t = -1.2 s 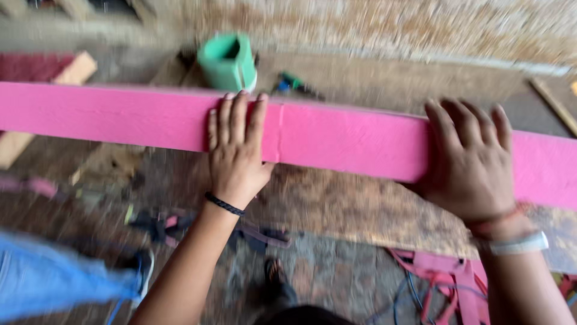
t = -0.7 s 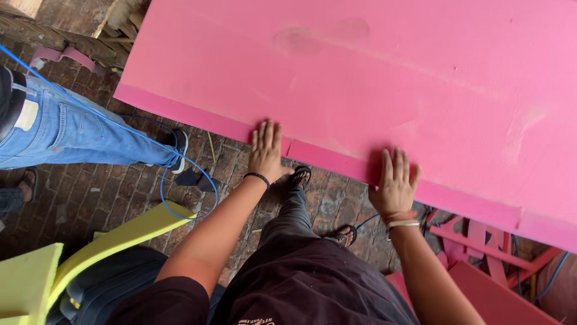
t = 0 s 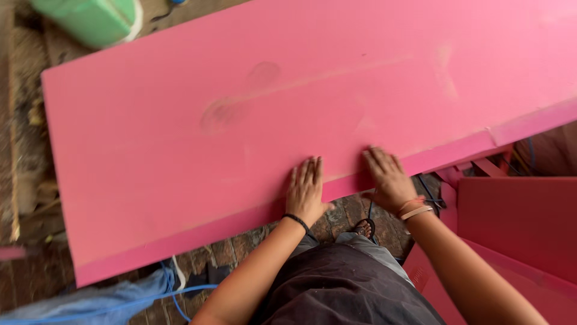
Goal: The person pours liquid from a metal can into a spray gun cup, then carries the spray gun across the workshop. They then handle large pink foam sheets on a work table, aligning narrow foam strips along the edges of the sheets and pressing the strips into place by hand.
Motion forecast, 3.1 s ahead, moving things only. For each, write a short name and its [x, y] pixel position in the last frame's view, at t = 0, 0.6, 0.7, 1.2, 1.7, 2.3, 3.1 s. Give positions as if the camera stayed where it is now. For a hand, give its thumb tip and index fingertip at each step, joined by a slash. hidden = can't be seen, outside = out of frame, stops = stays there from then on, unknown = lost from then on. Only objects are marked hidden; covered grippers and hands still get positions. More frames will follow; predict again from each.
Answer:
large pink foam sheet: [316, 104] [328, 104] [332, 101] [328, 104] [356, 89] [360, 87] [319, 71]
narrow pink foam strip: [343, 187] [339, 199] [343, 199] [350, 191] [376, 195] [390, 190] [359, 142]
left hand: [338, 209]/[323, 163] [374, 187]/[374, 157] [390, 198]/[377, 156] [446, 145]/[447, 128] [506, 173]/[490, 126] [464, 173]/[455, 132] [389, 157]/[370, 136]
right hand: [363, 195]/[367, 152] [397, 186]/[398, 147] [425, 187]/[427, 142] [449, 150]/[448, 126] [523, 156]/[523, 115] [548, 135]/[549, 94] [431, 128]/[417, 97]

